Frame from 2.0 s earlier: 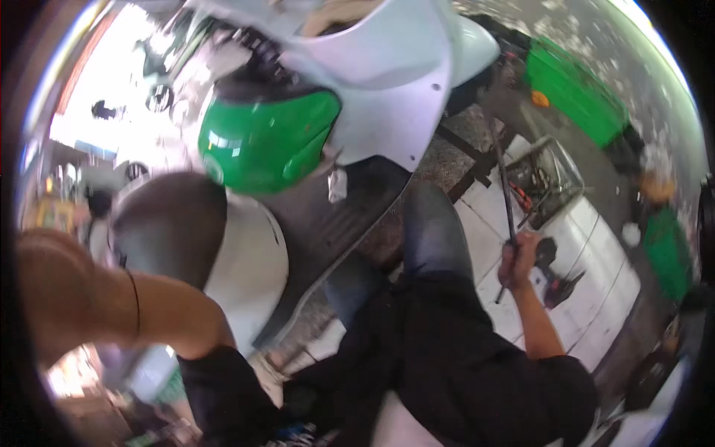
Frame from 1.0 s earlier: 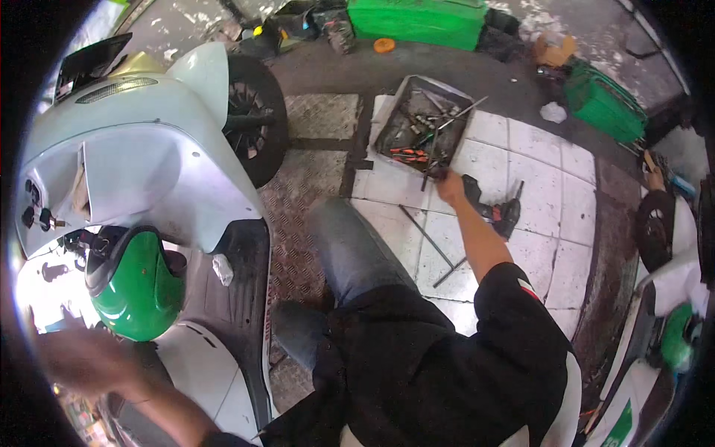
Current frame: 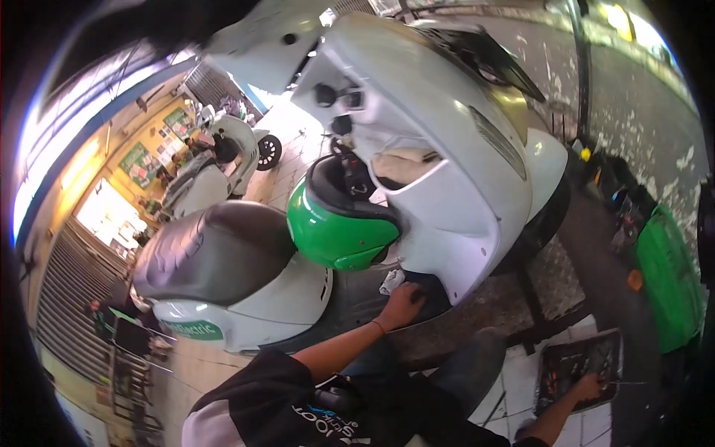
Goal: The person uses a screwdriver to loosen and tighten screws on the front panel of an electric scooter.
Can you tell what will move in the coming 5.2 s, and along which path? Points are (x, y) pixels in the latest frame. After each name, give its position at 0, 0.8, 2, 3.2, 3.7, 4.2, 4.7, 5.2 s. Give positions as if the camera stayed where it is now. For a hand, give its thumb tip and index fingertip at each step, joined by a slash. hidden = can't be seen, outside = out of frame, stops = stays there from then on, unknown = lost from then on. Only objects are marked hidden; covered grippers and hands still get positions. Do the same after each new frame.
long screwdriver with green and black handle: (612, 383) (437, 344) (361, 249) (333, 103) (367, 136) (375, 129) (370, 132) (368, 131)
left hand: (423, 295)/(422, 289) (318, 302)/(333, 297) (293, 170)/(306, 155) (248, 59)/(270, 53) (268, 48)/(277, 46) (260, 59)/(284, 61) (263, 52)/(275, 57) (270, 68)/(290, 73)
right hand: (601, 371)/(602, 375) (436, 365)/(443, 364) (365, 272)/(369, 272) (312, 133)/(323, 127) (378, 218)/(376, 201) (403, 212)/(377, 200) (395, 221)/(368, 205) (398, 221)/(371, 205)

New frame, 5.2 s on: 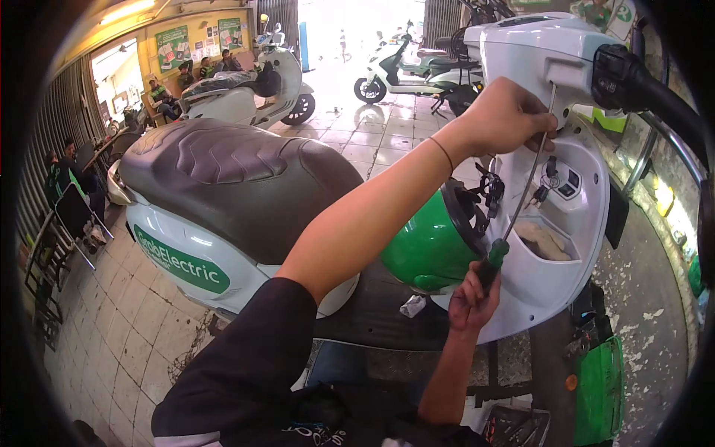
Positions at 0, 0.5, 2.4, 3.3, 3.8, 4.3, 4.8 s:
long screwdriver with green and black handle: (524, 196) (526, 199) (521, 211) (524, 195) (469, 337) (458, 367) (438, 364)
white scooter handlebar with display: (544, 56) (544, 56) (544, 56) (544, 56) (553, 75) (548, 86) (538, 80)
left hand: (553, 121)/(549, 132) (559, 125)/(542, 120) (565, 94)/(545, 91) (554, 109)/(553, 118) (463, 24)/(464, 25) (415, 49)/(416, 43) (426, 300)/(422, 291)
right hand: (498, 270)/(487, 247) (505, 265)/(492, 241) (511, 267)/(488, 258) (501, 258)/(489, 250) (441, 378)/(441, 376) (429, 400)/(432, 397) (413, 398)/(422, 390)

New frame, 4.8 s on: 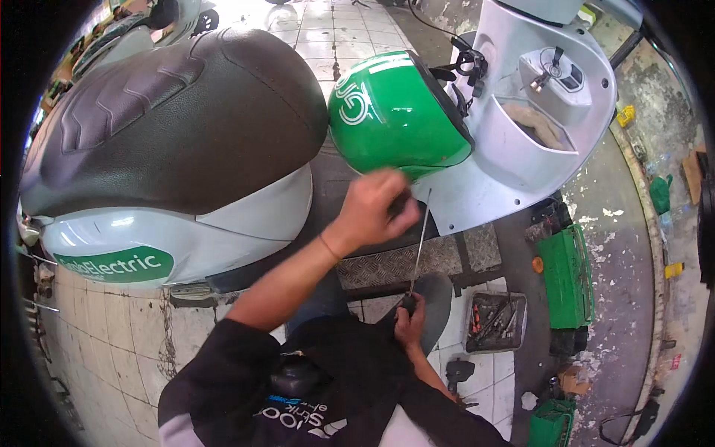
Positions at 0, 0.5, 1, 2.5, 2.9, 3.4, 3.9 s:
long screwdriver with green and black handle: (417, 263) (438, 276) (390, 275) (393, 258) (388, 251) (396, 238) (361, 250)
left hand: (410, 202)/(403, 192) (368, 200)/(364, 198) (358, 221)/(370, 211) (321, 233)/(338, 226) (333, 229)/(350, 223) (415, 141)/(425, 146) (329, 80)/(359, 84)
right hand: (402, 305)/(408, 294) (408, 312)/(411, 308) (406, 293)/(406, 286) (418, 272)/(421, 265) (410, 271)/(409, 268) (383, 277)/(380, 262) (492, 240)/(514, 186)

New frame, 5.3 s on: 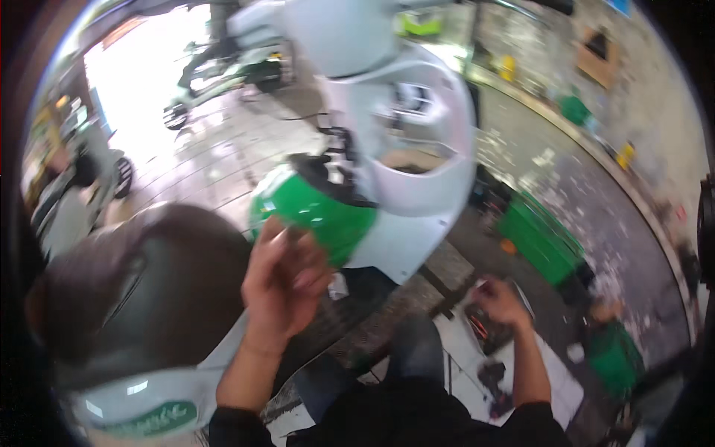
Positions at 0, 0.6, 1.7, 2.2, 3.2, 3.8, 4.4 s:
long screwdriver with green and black handle: hidden (242, 116) (260, 150) (272, 154) (290, 143) (295, 139) (303, 114)
green Grab helmet: (315, 210) (315, 210) (315, 210) (335, 238) (303, 227) stops
white scooter handlebar with display: (341, 28) (341, 28) (341, 28) (341, 28) (341, 28) (381, 9) (382, 7)
left hand: (277, 233)/(289, 230) (266, 11)/(267, 18) (276, 43)/(280, 52) (279, 42)/(284, 50) (280, 38)/(284, 47) (285, 37)/(288, 44) (296, 27)/(299, 33)
right hand: (474, 294)/(478, 278) (236, 130)/(238, 137) (253, 170)/(268, 149) (286, 185)/(304, 161) (282, 136)/(288, 137) (580, 7)/(573, 17) (644, 54)/(630, 59)

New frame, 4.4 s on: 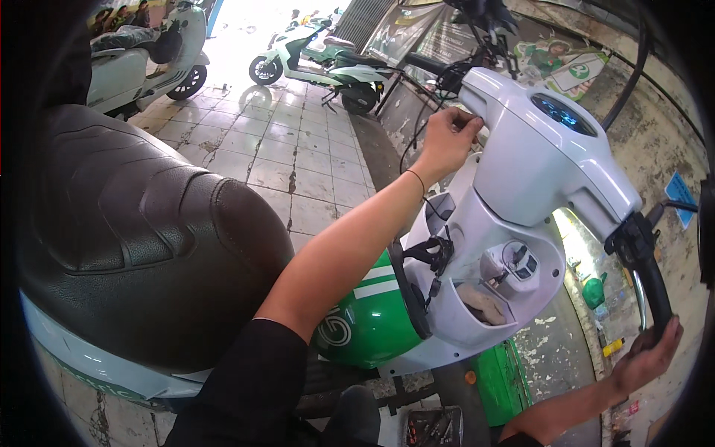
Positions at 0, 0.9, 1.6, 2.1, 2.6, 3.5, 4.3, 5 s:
long screwdriver with green and black handle: (426, 199) (422, 195) hidden hidden hidden (421, 179) hidden hidden
left hand: (479, 121)/(475, 126) (478, 122)/(470, 123) (475, 124)/(472, 123) (477, 127)/(473, 122) (473, 123)/(468, 113) (467, 136)/(458, 132) (476, 124)/(469, 123) (464, 124)/(457, 117)
right hand: (679, 320)/(669, 318) (406, 195)/(416, 182) (407, 196)/(409, 186) (390, 195)/(404, 193) (404, 182)/(415, 179) (410, 179)/(412, 183) (404, 190)/(408, 186) (400, 189)/(397, 183)

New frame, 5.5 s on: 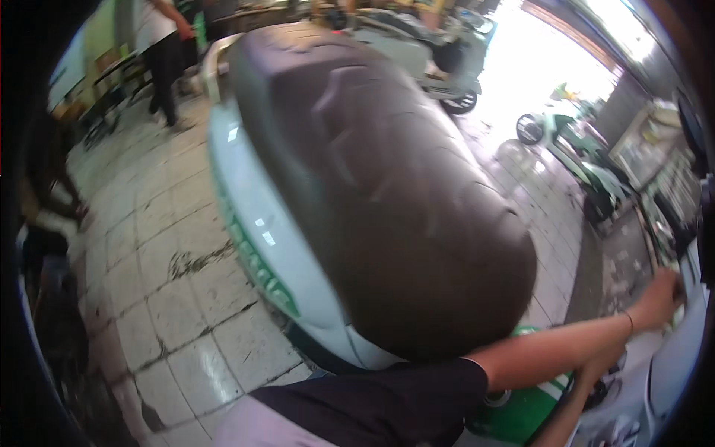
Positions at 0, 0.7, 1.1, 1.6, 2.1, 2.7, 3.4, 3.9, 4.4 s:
long screwdriver with green and black handle: hidden (623, 321) (621, 331) (623, 324) (617, 330) (614, 340) (622, 323) (619, 335) (616, 354)
left hand: (675, 294)/(673, 283) (677, 301)/(674, 300) (680, 298)/(676, 301) (675, 305)/(669, 307) (677, 307)/(676, 296) (682, 307)/(680, 298) (675, 303)/(676, 293) (676, 306)/(679, 301) (677, 305)/(680, 303)
right hand: (601, 325)/(604, 319) (613, 321)/(617, 321) (615, 323)/(622, 319) (617, 324)/(619, 318) (614, 324)/(616, 319) (606, 326)/(610, 322) (618, 323)/(619, 319) (612, 367)/(624, 355) unknown

